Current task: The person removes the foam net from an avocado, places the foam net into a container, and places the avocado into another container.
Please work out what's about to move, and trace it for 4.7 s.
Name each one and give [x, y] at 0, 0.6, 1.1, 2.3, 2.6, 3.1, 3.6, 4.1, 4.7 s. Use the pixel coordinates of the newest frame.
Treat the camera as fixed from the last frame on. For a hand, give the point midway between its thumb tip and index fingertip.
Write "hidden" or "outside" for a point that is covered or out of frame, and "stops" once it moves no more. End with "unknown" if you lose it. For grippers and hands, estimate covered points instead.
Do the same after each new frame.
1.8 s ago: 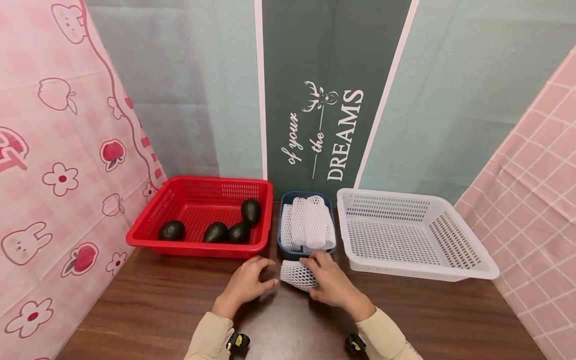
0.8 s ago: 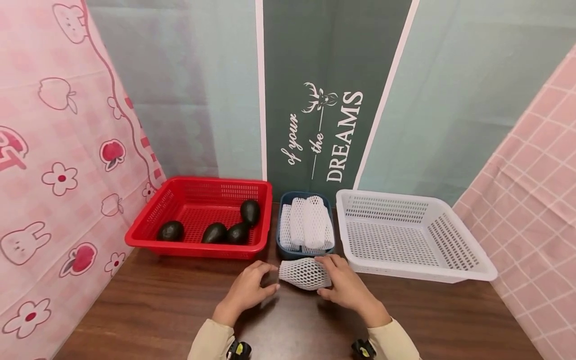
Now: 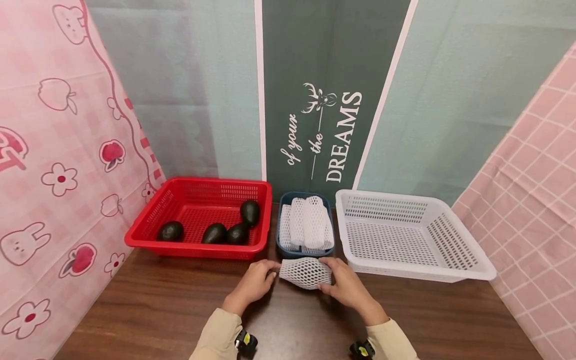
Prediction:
dark green avocado: [306, 273] [307, 274] [306, 275] [300, 279] [295, 280] [288, 284] stops
white foam net sleeve: [305, 273] [307, 274] [309, 275] [307, 279] [308, 281] [310, 285] [311, 283] [308, 285] [305, 288]
left hand: [281, 273] [288, 272] [294, 276] [291, 281] [290, 283] [285, 286] [288, 286] [293, 289] [296, 291]
right hand: [325, 276] [328, 277] [330, 279] [332, 285] [336, 289] [339, 292] [336, 290] [319, 287] [319, 289]

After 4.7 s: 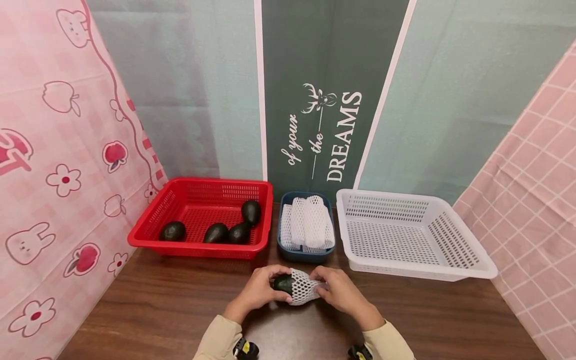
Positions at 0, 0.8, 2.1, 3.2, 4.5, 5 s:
dark green avocado: [290, 286] [276, 282] [259, 283] [242, 281] [234, 273] [226, 256]
white foam net sleeve: [306, 287] [320, 284] [300, 244] [292, 217] [282, 219] [280, 216]
left hand: [297, 290] [280, 286] [262, 286] [244, 282] [236, 275] [227, 258]
right hand: [320, 288] [339, 285] [312, 239] [305, 215] [289, 222] [274, 231]

